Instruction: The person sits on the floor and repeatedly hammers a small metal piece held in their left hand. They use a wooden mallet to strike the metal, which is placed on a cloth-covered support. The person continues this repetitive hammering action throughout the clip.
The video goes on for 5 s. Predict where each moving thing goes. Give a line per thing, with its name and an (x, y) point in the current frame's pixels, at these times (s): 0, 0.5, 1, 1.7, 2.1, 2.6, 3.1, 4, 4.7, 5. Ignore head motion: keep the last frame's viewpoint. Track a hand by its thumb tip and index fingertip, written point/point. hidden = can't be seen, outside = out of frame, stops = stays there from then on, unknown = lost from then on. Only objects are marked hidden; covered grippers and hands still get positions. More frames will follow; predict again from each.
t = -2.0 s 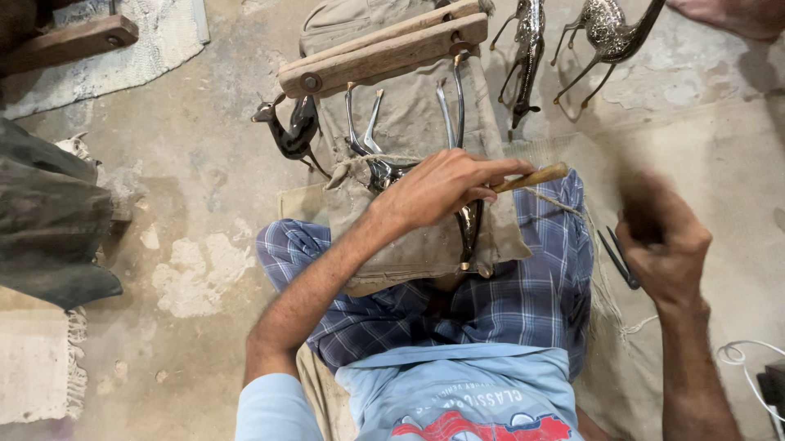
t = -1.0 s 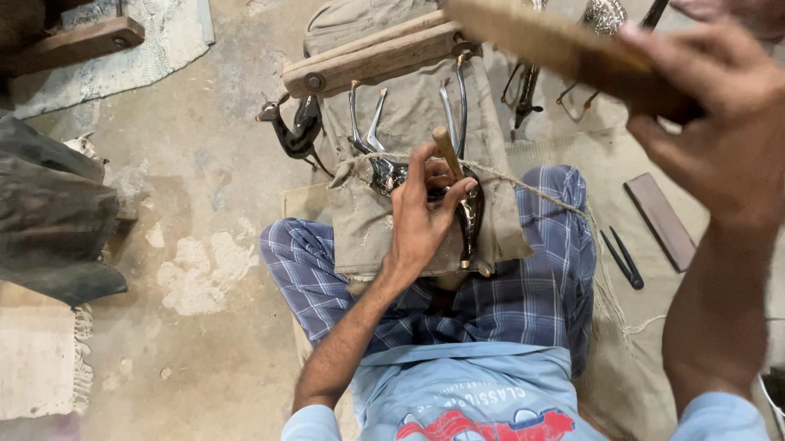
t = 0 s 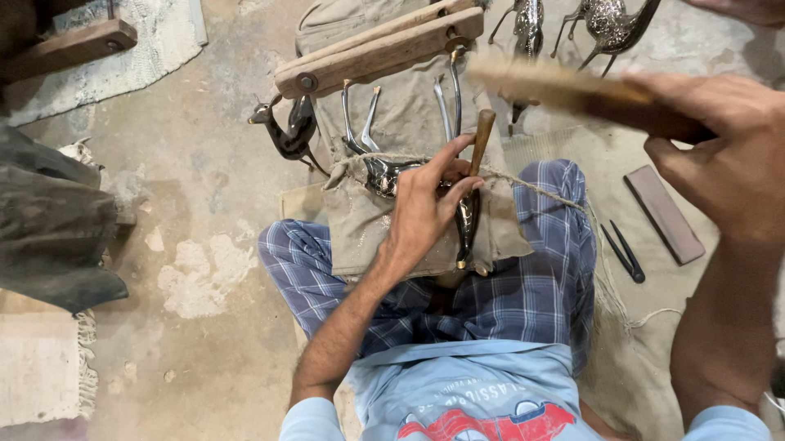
small brass-coloured chisel: (481, 143) (502, 149) (522, 180) (525, 211) (527, 177) (531, 195) (519, 174) (465, 158) (511, 162) (523, 172)
wooden mallet stick: (595, 100) (631, 124) (656, 180) (649, 259) (574, 225) (602, 226) (598, 200) (580, 82) (660, 114) (621, 191)
left hand: (480, 181)/(473, 131) (485, 189)/(493, 139) (484, 207)/(517, 171) (482, 213)/(525, 194) (490, 193)/(518, 176) (492, 199)/(533, 185) (489, 187)/(515, 171) (476, 186)/(461, 149) (488, 192)/(505, 148) (487, 197)/(517, 161)
right hand: (657, 134)/(635, 72) (645, 166)/(656, 112) (624, 199)/(643, 174) (614, 243)/(622, 241) (581, 264)/(592, 209) (595, 255)/(621, 220) (605, 234)/(622, 185) (648, 119)/(620, 55) (644, 175)/(677, 115) (623, 226)/(636, 178)

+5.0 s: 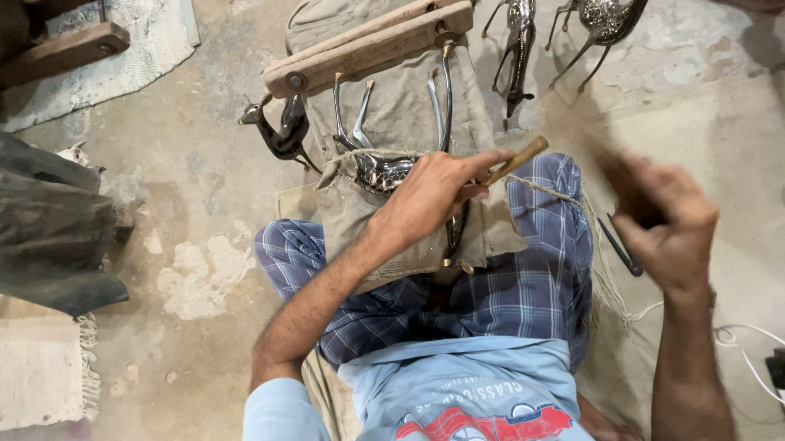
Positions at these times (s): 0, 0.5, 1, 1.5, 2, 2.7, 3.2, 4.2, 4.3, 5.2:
small brass-coloured chisel: (515, 162) (520, 182) (522, 201) (524, 188) (525, 199) (517, 183) (522, 170) (494, 150) (494, 150) (500, 154)
wooden mallet stick: (617, 178) (590, 210) (591, 238) (592, 246) (593, 255) (618, 225) (610, 237) (623, 133) (594, 153) (599, 161)
left hand: (479, 188)/(509, 151) (481, 199)/(514, 175) (480, 206)/(521, 189) (485, 200)/(525, 174) (483, 210)/(524, 187) (478, 205)/(512, 176) (477, 190)/(506, 175) (469, 182)/(490, 139) stops
right hand: (621, 214)/(632, 165) (593, 252)/(618, 205) (577, 277)/(605, 236) (573, 285)/(612, 239) (576, 288)/(605, 240) (586, 268)/(615, 230) (584, 278)/(615, 230) (620, 182)/(635, 118) (620, 181)/(624, 120) (624, 195)/(628, 135)

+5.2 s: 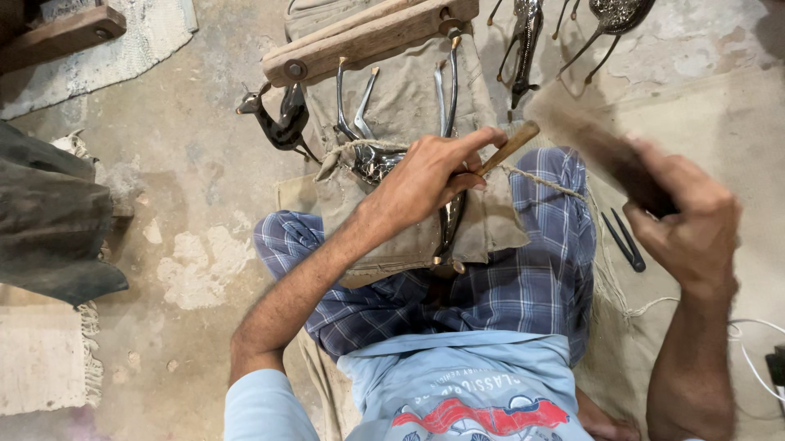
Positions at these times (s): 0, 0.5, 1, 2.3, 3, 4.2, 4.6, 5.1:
small brass-coloured chisel: (508, 148) (520, 166) (533, 186) (306, 116) (296, 99) (388, 116) (462, 118) (465, 126)
wooden mallet stick: (610, 157) (603, 190) (659, 208) (421, 260) (442, 178) (576, 134) (587, 159) (596, 101)
left hand: (475, 180)/(501, 136) (485, 182)/(515, 160) (494, 187)/(535, 174) (322, 156)/(313, 115) (311, 127)/(303, 98) (407, 153)/(390, 109) (458, 155)/(458, 109) (454, 162)/(458, 116)
right hand: (634, 191)/(641, 130) (616, 232)/(634, 175) (603, 240)/(642, 215) (446, 277)/(444, 245) (449, 230)/(458, 187) (529, 173)/(547, 153) (529, 193)/(541, 189) (547, 164)/(571, 146)

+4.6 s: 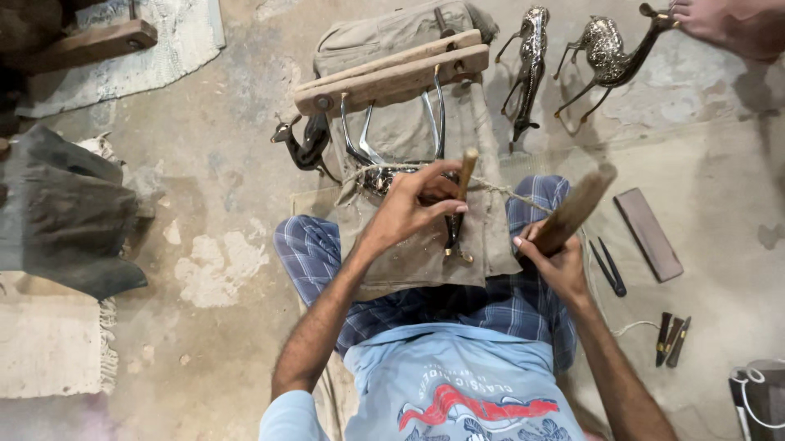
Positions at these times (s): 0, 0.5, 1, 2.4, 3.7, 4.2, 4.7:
wooden mallet stick: (568, 214) (577, 167) (549, 149) (580, 181) (567, 168) (611, 179) (548, 162)
left hand: (461, 207)/(463, 168) (457, 212)/(462, 173) (456, 212)/(458, 171) (458, 215)/(458, 175) (453, 221)/(454, 179) (451, 214)/(451, 177) (456, 219)/(463, 177)
right hand: (518, 240)/(528, 237) (535, 217)/(555, 202) (557, 190)/(561, 144) (589, 196)/(573, 154) (586, 197)/(567, 153) (497, 229)/(510, 212) (549, 209)/(568, 160)

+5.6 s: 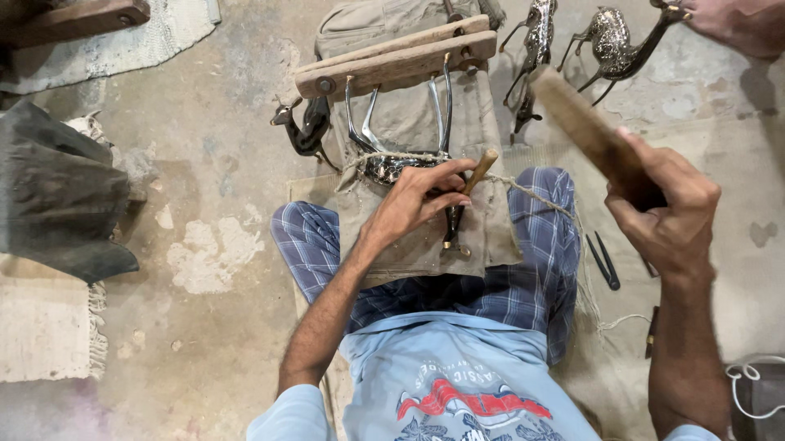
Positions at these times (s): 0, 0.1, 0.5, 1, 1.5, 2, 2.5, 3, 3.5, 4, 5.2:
wooden mallet stick: (601, 143) (602, 171) (600, 180) (604, 187) (599, 177) (591, 191) (593, 190) (610, 153) (603, 160) (609, 168) (606, 189)
right hand: (612, 195)/(610, 141) (612, 189)/(611, 139) (610, 196)/(608, 145) (610, 198)/(617, 167) (612, 207)/(624, 167) (610, 217)/(613, 176) (610, 214)/(608, 172) (618, 197)/(631, 159) (621, 200)/(632, 144) (622, 195)/(633, 150) (619, 198)/(623, 166)

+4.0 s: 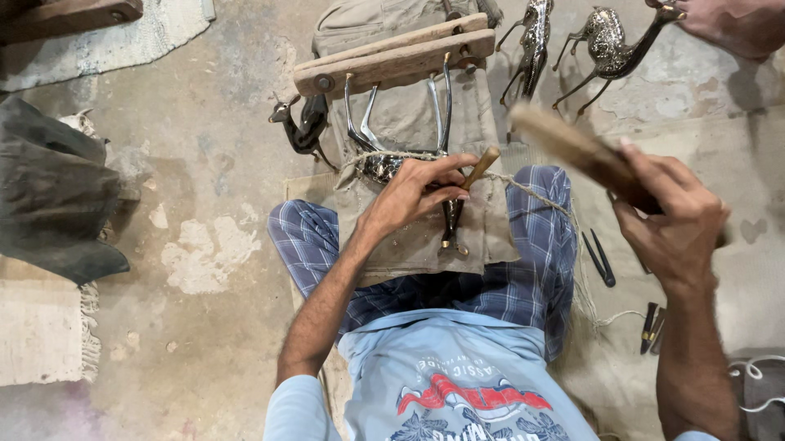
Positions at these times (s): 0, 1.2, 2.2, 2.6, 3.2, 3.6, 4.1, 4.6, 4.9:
small brass-coloured chisel: (480, 169) (480, 176) (484, 183) (476, 178) (464, 160) (463, 160) (466, 159) stops
wooden mallet stick: (604, 165) (601, 186) (600, 187) (583, 195) (630, 140) (558, 140) (578, 127) (583, 133) (580, 160)
left hand: (464, 197)/(476, 156) (462, 200)/(478, 164) (462, 203)/(480, 169) (462, 193)/(480, 177) (452, 187)/(462, 149) stops
right hand: (616, 193)/(626, 148) (613, 195)/(617, 163) (608, 206)/(624, 172) (597, 211)/(605, 178) (524, 208)/(537, 192) (575, 183)/(594, 136) (604, 174)/(605, 130) stops

